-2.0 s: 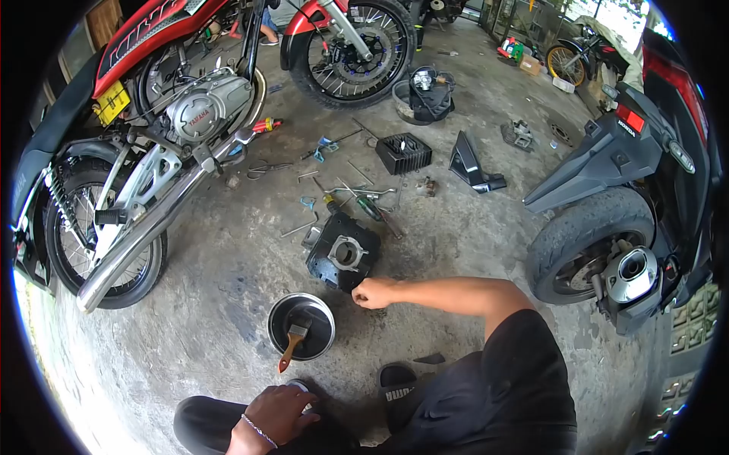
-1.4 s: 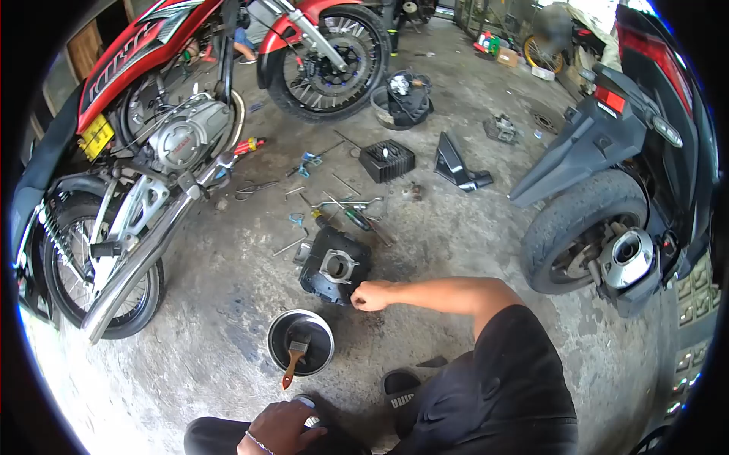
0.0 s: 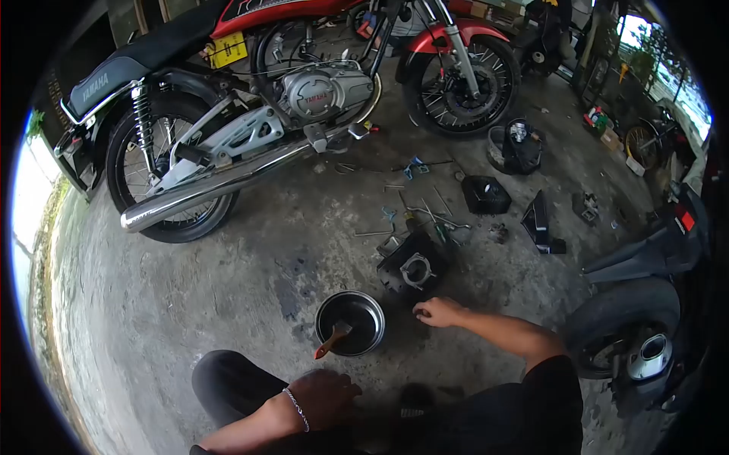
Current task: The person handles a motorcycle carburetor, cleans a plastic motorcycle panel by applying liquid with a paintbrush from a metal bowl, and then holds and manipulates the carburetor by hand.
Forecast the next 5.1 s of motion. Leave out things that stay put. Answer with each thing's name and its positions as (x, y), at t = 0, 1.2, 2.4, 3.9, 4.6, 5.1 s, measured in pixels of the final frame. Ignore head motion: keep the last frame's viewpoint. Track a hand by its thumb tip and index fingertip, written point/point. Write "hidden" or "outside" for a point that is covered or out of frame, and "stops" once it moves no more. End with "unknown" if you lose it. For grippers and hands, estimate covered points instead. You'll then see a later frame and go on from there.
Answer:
small angular black plastic cover: (540, 225) (540, 225) (540, 225) (554, 215) (541, 209) (541, 209)
left hand: (356, 413)/(352, 398) (379, 423)/(392, 397) (397, 331)/(398, 311) (366, 380)/(365, 350) (365, 380)/(359, 354) (335, 393)/(329, 380)
right hand: (421, 317)/(418, 313) (478, 271)/(485, 270) (525, 170)/(515, 182) (563, 210)/(563, 224) (513, 159)/(503, 173) (515, 156)/(510, 162)

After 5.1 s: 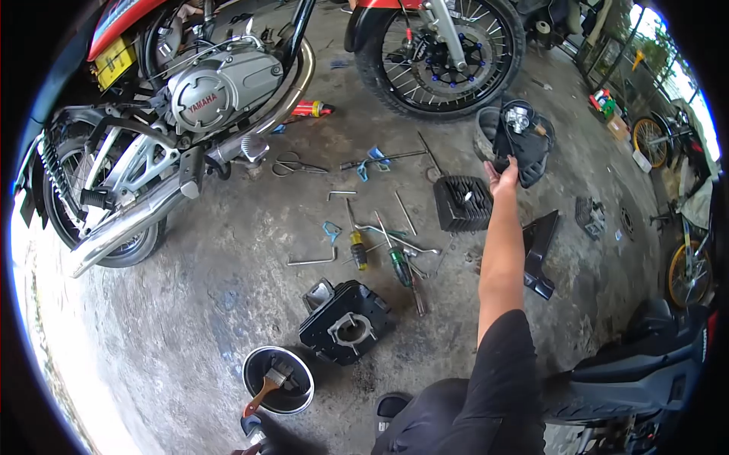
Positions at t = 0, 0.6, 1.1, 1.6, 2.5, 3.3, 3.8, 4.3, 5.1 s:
silver carburetor with hoses: (517, 118) (517, 121) (524, 114) (518, 129) (458, 320) (464, 349) (462, 347) (460, 346) (448, 344)
large black plastic motorcycle panel: (525, 142) (523, 146) (531, 141) (536, 173) (471, 345) (467, 375) (449, 387) (467, 381) (454, 367)
left hand: outside/(254, 444) outside/(262, 445) outside/(258, 444) outside/(226, 428) (389, 295)/(391, 265) (364, 330)/(368, 309) (370, 343)/(376, 323) (365, 344)/(376, 329) (329, 342)/(338, 321)
right hand: (511, 154)/(503, 159) (515, 163)/(513, 161) (524, 165)/(517, 162) (532, 202)/(522, 198) (466, 408)/(460, 400) (454, 415)/(450, 404) (450, 411)/(444, 405) (445, 414)/(443, 407) (444, 356)/(469, 338)

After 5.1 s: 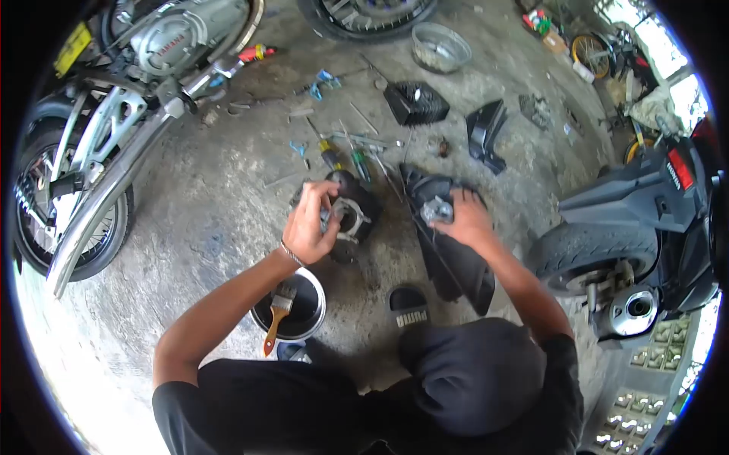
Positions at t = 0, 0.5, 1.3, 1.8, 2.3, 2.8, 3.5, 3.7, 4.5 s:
silver carburetor with hoses: (437, 210) (438, 204) (419, 70) (353, 94) (361, 63) (274, 202) (241, 295) (247, 285) (260, 272)
left hand: (331, 220)/(338, 189) (308, 232)/(317, 206) (328, 233)/(325, 198) (302, 227)/(291, 198) (226, 155)/(288, 155) (236, 211)/(249, 192) (222, 308)/(230, 300) (221, 316)/(231, 315) (212, 321)/(223, 322)
right hand: (437, 226)/(454, 205) (441, 220)/(453, 203) (463, 22)/(365, 40) (380, 22)/(263, 72) (402, 14)/(296, 55) (291, 174)/(250, 182) (252, 286)/(224, 277) (257, 275)/(230, 263) (267, 263)/(245, 258)

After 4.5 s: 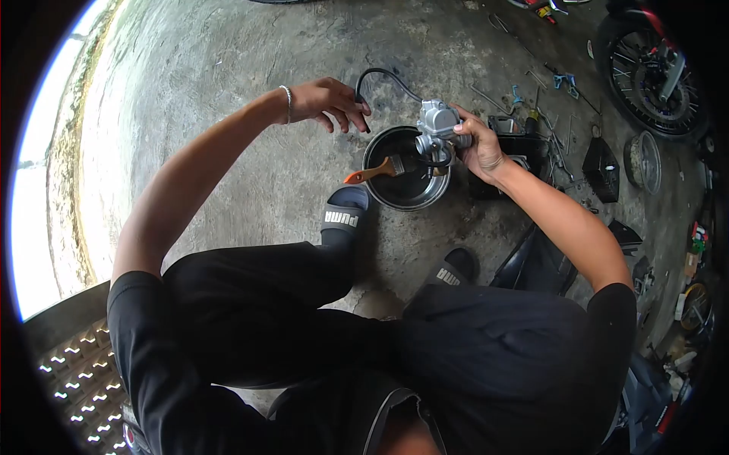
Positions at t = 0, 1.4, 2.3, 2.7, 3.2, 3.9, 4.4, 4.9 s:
silver carburetor with hoses: (439, 127) (423, 163) (392, 180) (396, 182) (410, 150) (420, 141) stops
left hand: (362, 110)/(364, 121) (381, 154)/(379, 154) (382, 182)/(379, 181) (385, 180)/(380, 183) (398, 148)/(397, 154) (401, 138)/(404, 144) (407, 136)/(411, 142) (406, 137)/(410, 143)
right hand: (458, 128)/(436, 107) (433, 189)/(422, 139) (403, 199)/(394, 162) (404, 197)/(397, 158) (449, 151)/(442, 123) (437, 187)/(438, 179) (443, 184)/(442, 180) (445, 183)/(444, 178)

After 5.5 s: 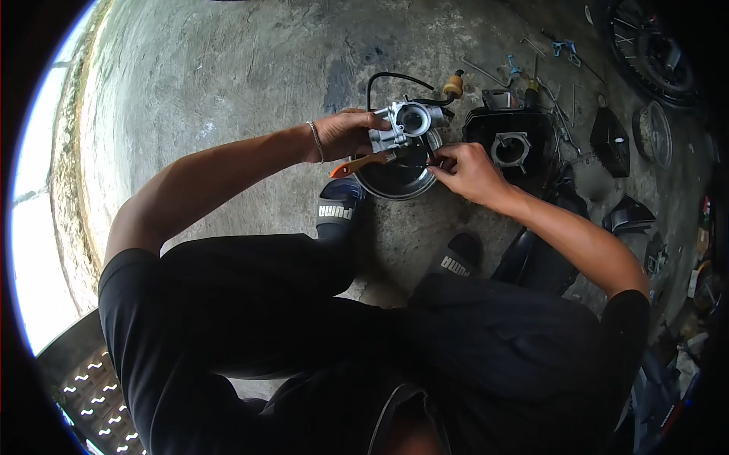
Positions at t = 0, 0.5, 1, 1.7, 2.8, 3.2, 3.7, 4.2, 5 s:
silver carburetor with hoses: (406, 124) (406, 125) (406, 125) (407, 125) (407, 125) (408, 124) (408, 125) (411, 121) (411, 110)
left hand: (386, 125)/(391, 130) (386, 125)/(392, 129) (388, 124)/(391, 130) (387, 126)/(394, 128) (386, 126)/(392, 128) (387, 125)/(394, 129) (387, 126)/(394, 130) (391, 122)/(397, 126) (392, 112)/(400, 116)

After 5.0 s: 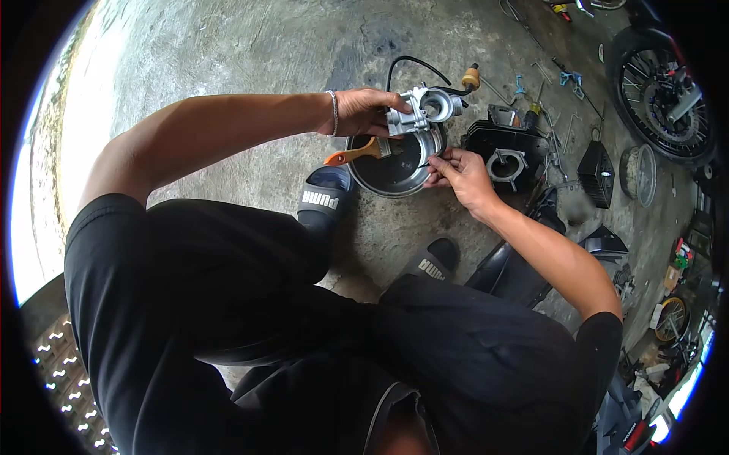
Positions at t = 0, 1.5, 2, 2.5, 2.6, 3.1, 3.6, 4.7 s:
silver carburetor with hoses: (424, 110) (404, 141) (392, 146) (390, 142) (394, 139) (403, 131) (405, 133) (386, 133)
left hand: (406, 109)/(410, 114) (385, 137)/(390, 140) (376, 141)/(382, 140) (379, 133)/(376, 141) (386, 124)/(379, 136) (405, 112)/(398, 122) (409, 112)/(397, 123) (386, 114)/(380, 124)
right hand: (431, 161)/(430, 164) (443, 166)/(440, 160) (463, 141)/(458, 129) (438, 158)/(429, 148) (436, 161)/(430, 152) (435, 158)/(434, 151) (431, 164)/(436, 160) (424, 174)/(436, 174)

